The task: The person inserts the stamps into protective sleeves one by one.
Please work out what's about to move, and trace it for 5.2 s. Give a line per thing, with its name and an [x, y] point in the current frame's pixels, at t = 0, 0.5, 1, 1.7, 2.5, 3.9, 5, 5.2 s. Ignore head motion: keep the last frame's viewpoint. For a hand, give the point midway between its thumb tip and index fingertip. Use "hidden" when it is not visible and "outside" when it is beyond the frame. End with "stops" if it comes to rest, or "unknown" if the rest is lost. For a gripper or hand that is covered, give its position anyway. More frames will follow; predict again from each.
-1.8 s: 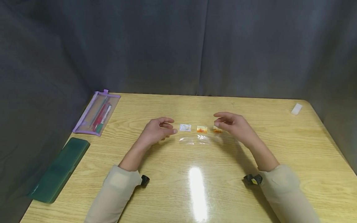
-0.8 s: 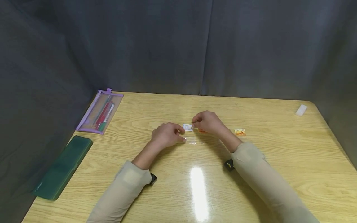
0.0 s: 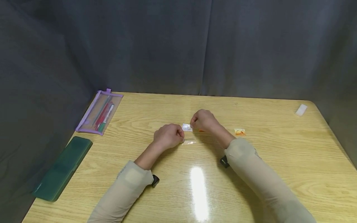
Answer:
white postage stamp: [187, 127] [190, 122] [212, 122] [219, 122] [217, 122] [213, 123] [211, 126] [212, 126]
small clear plastic sleeve: [190, 141] [187, 135] [187, 126] [193, 125] [197, 124] [199, 125] stops
left hand: [184, 138] [182, 132] [186, 124] [192, 123] [196, 120] stops
right hand: [192, 125] [196, 120] [213, 118] [221, 120] [220, 120] [217, 121] [214, 125] [214, 125]

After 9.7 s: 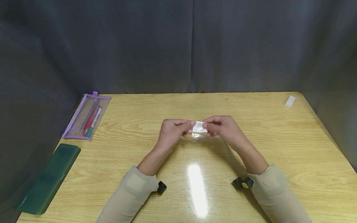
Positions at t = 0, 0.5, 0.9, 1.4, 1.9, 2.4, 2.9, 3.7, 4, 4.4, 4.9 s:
white postage stamp: [200, 127] [198, 125] [197, 124] [199, 124] [198, 124] [198, 124] [198, 124] [201, 125] [200, 124] [196, 122] [191, 122]
small clear plastic sleeve: [197, 127] [197, 125] [196, 124] [198, 124] [198, 124] [198, 124] [198, 124] [200, 125] [200, 124] [196, 122] [191, 122]
left hand: [194, 122] [193, 120] [193, 119] [194, 122] [194, 123] [195, 125] [195, 125] [195, 126] [194, 126] [189, 121] [184, 121]

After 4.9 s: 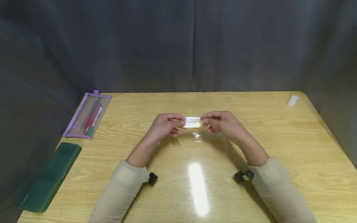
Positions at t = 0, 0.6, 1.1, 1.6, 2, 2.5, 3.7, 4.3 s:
white postage stamp: [192, 122] [179, 123] [173, 124] stops
orange and yellow postage stamp: [196, 129] [196, 129] [196, 129] [196, 129] [196, 129] [196, 129] [197, 126] [200, 121]
small clear plastic sleeve: [192, 122] [179, 123] [173, 124] stops
left hand: [186, 121] [174, 122] [169, 123] [171, 119] [182, 122] [193, 128] [197, 136] [194, 137]
right hand: [202, 120] [206, 122] [209, 122] [214, 118] [214, 116] [208, 118] [198, 124] [202, 120]

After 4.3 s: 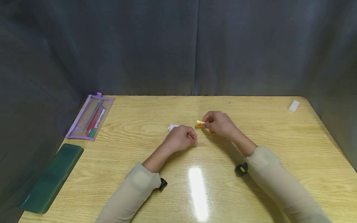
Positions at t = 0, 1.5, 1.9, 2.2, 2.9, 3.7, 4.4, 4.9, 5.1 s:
orange and yellow postage stamp: [201, 124] [211, 119] [210, 120] [208, 121] [206, 120] [207, 119] [206, 120] [205, 123] [205, 125]
small clear plastic sleeve: [202, 141] [194, 121] [193, 123] stops
left hand: [196, 140] [191, 120] [191, 122] stops
right hand: [203, 124] [214, 118] [213, 118] [211, 119] [210, 119] [210, 119] [210, 119] [210, 122] [209, 123]

